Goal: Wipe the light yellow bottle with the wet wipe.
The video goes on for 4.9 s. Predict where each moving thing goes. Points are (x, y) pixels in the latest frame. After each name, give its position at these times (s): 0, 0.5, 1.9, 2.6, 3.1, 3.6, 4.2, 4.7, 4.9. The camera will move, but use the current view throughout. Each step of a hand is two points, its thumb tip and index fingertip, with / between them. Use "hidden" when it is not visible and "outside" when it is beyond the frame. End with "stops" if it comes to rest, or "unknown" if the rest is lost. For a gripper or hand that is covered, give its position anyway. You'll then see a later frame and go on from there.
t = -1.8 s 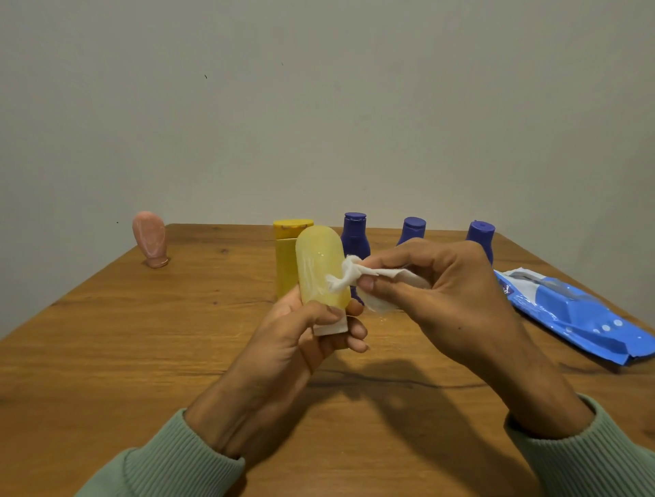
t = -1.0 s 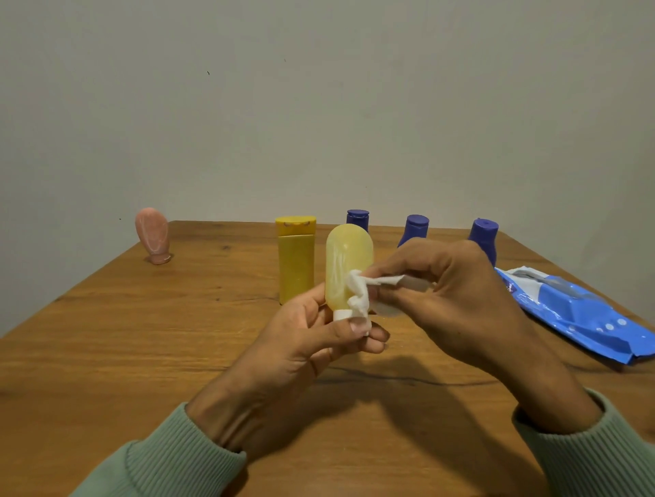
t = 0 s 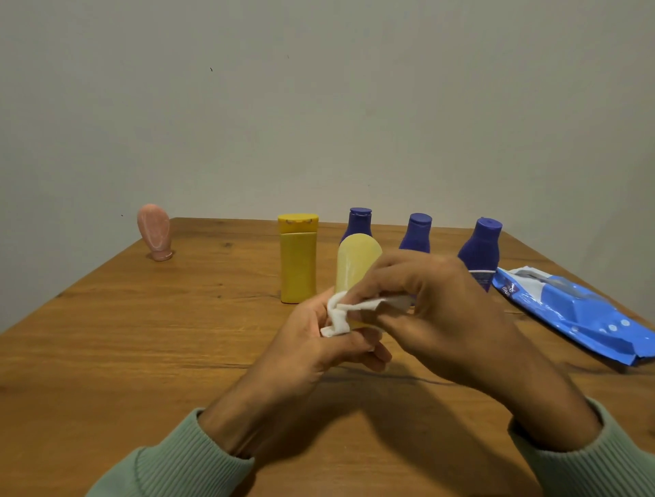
light yellow bottle with white cap: (354, 275) (360, 286) (342, 268) (347, 274) (351, 275) (345, 272) (367, 300) (366, 300) (362, 307)
white wet wipe: (354, 307) (358, 283) (344, 297) (381, 270) (387, 263) (380, 272) (389, 255) (390, 250) (365, 270)
left hand: (378, 333)/(383, 304) (378, 331)/(380, 300) (361, 318)/(360, 288) (368, 316)/(375, 286) (376, 315)/(384, 287) (356, 307)/(380, 284) (385, 335)/(389, 307) (385, 340)/(387, 304) (381, 341)/(379, 309)
right hand: (357, 307)/(337, 294) (362, 292)/(347, 271) (348, 296)/(335, 278) (369, 270)/(364, 253) (375, 263)/(373, 246) (370, 277)/(369, 260) (376, 257)/(377, 236) (378, 252)/(382, 229) (364, 271)/(358, 251)

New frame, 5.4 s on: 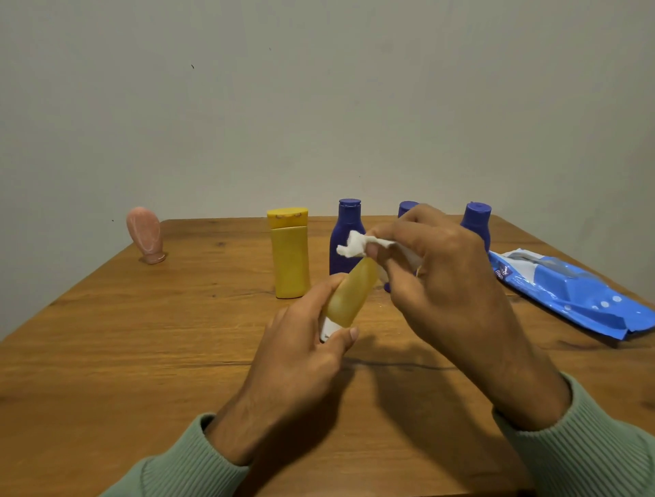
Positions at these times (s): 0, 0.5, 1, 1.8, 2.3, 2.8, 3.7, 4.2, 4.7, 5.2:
light yellow bottle with white cap: (350, 296) (341, 310) (359, 283) (350, 283) (331, 268) (332, 271) (308, 278) (306, 269) (305, 267) (309, 271)
white wet wipe: (367, 244) (337, 286) (383, 229) (372, 259) (371, 257) (370, 258) (356, 268) (327, 302) (330, 295) (354, 288)
left hand: (367, 326)/(365, 274) (360, 325)/(366, 283) (376, 333)/(372, 287) (374, 322)/(381, 291) (350, 299)/(368, 266) (348, 293)/(366, 263) (306, 259)/(344, 260) (308, 263)/(351, 268) (315, 272)/(349, 269) (312, 265)/(347, 266)
right hand: (370, 249)/(361, 233) (344, 305)/(329, 280) (387, 235)/(379, 211) (363, 258)/(358, 243) (361, 259)/(360, 245) (358, 259)/(357, 246) (345, 264)/(341, 247) (323, 302)/(321, 289) (327, 294)/(319, 275) (342, 281)/(336, 271)

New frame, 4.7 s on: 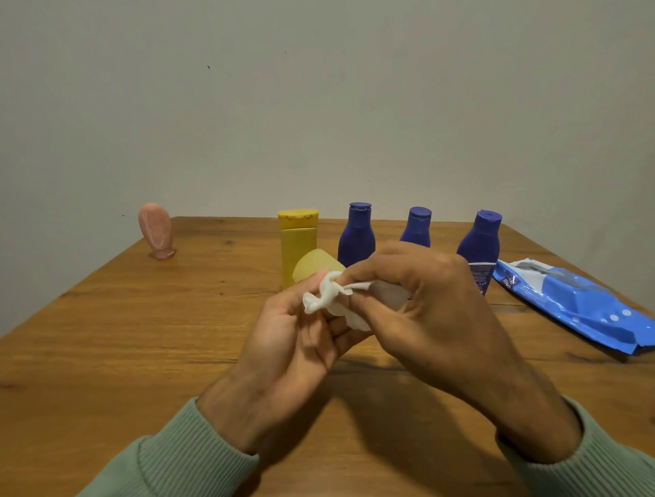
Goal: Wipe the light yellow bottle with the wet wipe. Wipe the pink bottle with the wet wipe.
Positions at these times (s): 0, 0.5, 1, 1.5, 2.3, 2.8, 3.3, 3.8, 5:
light yellow bottle with white cap: (316, 268) (320, 273) (313, 271) (310, 265) (248, 221) (239, 258) (240, 270) stops
white wet wipe: (341, 297) (365, 291) (321, 306) (327, 297) (326, 309) (263, 310) (259, 311) (257, 317) (151, 273)
left hand: (326, 274)/(360, 272) (323, 267)/(357, 269) (316, 264)/(354, 275) (315, 258)/(349, 268) (273, 240)/(273, 232) (257, 283)/(248, 268) (259, 294)/(249, 279) (253, 290)/(243, 274) (167, 260)/(141, 241)
right hand: (338, 296)/(330, 277) (353, 283)/(347, 274) (325, 319)/(322, 309) (334, 302)/(335, 295) (319, 307)/(314, 292) (259, 303)/(259, 298) (254, 304)/(254, 299) (255, 309)/(252, 303) (155, 266)/(146, 267)

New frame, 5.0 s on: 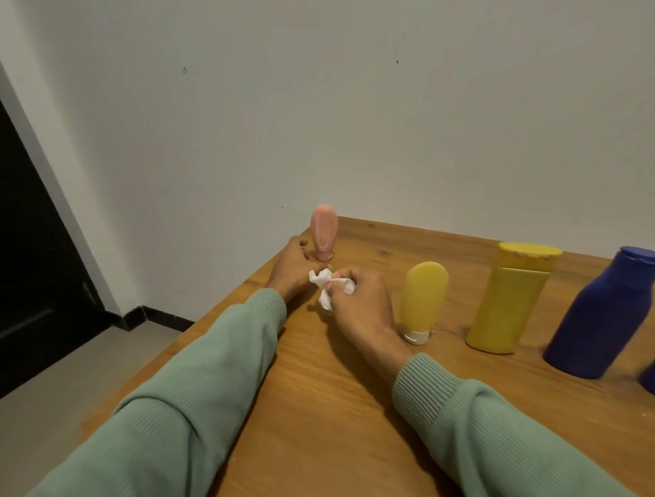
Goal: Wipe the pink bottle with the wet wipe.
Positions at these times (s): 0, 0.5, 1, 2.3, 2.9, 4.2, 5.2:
white wet wipe: (329, 285) (323, 273) (320, 277) outside outside outside outside
pink bottle: (324, 232) (325, 231) (319, 225) outside outside outside outside
left hand: (332, 266)/(309, 241) (334, 255)/(321, 233) (331, 254)/(324, 241) outside outside outside outside
right hand: (333, 277)/(325, 277) (328, 269)/(320, 262) (323, 269)/(319, 263) outside outside outside outside

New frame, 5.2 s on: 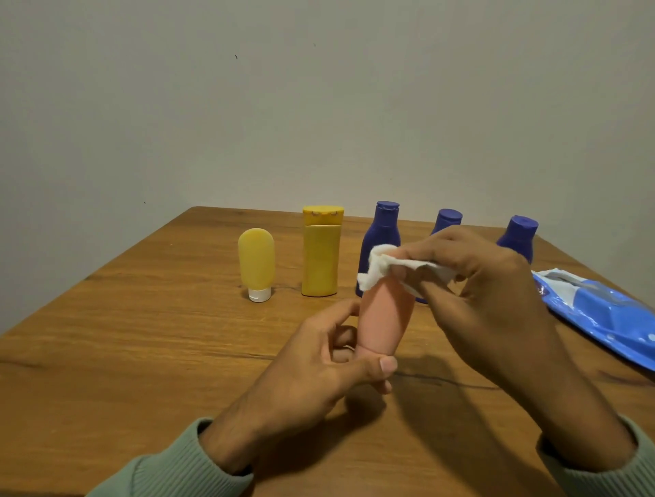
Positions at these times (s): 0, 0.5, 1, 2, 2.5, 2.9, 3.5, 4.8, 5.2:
white wet wipe: (392, 267) (355, 306) (390, 269) (388, 277) (384, 280) (377, 282) (376, 285) (366, 302) (371, 299)
pink bottle: (385, 312) (374, 320) (383, 310) (370, 296) (369, 298) (374, 309) (376, 312) (360, 279) (358, 276)
left hand: (400, 363)/(391, 303) (384, 356)/(393, 323) (394, 351)/(388, 305) (382, 334)/(389, 308) (382, 333)/(388, 308) (389, 344)/(387, 313) (390, 345)/(387, 306) (374, 324)/(378, 305) (379, 313)/(374, 292)
right hand: (404, 277)/(385, 250) (364, 319)/(345, 298) (406, 277)/(388, 252) (395, 280)/(383, 260) (393, 283)/(379, 263) (391, 289)/(376, 266) (391, 290)/(374, 270) (370, 304)/(354, 287) (373, 301)/(359, 284)

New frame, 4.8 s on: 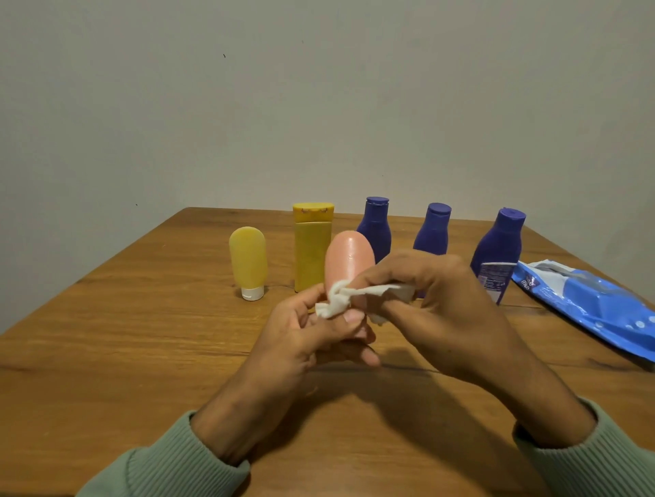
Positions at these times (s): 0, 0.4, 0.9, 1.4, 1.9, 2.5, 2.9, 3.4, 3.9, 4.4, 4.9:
white wet wipe: (355, 295) (360, 292) (363, 284) (376, 279) (354, 292) (356, 296) (360, 293) (355, 307) (353, 291) (352, 310) (374, 272)
pink bottle: (349, 273) (347, 270) (342, 262) (349, 276) (349, 267) (354, 270) (349, 274) (355, 281) (366, 314) (362, 284) (366, 313)
left hand: (364, 317)/(368, 298) (367, 306)/(364, 286) (357, 306)/(362, 284) (354, 307)/(361, 272) (375, 321)/(381, 294) (367, 318)/(383, 305) (371, 318)/(381, 307) (379, 333)/(385, 313) (388, 355)/(384, 325) (381, 344)/(385, 320) (383, 358)/(380, 310)
right hand: (359, 298)/(343, 281) (362, 294)/(348, 278) (359, 286)/(353, 268) (376, 284)/(366, 265) (362, 293)/(346, 273) (368, 298)/(349, 278) (370, 296)/(350, 279) (360, 305)/(342, 292) (367, 301)/(353, 280) (356, 311)/(337, 299) (384, 281)/(374, 259)

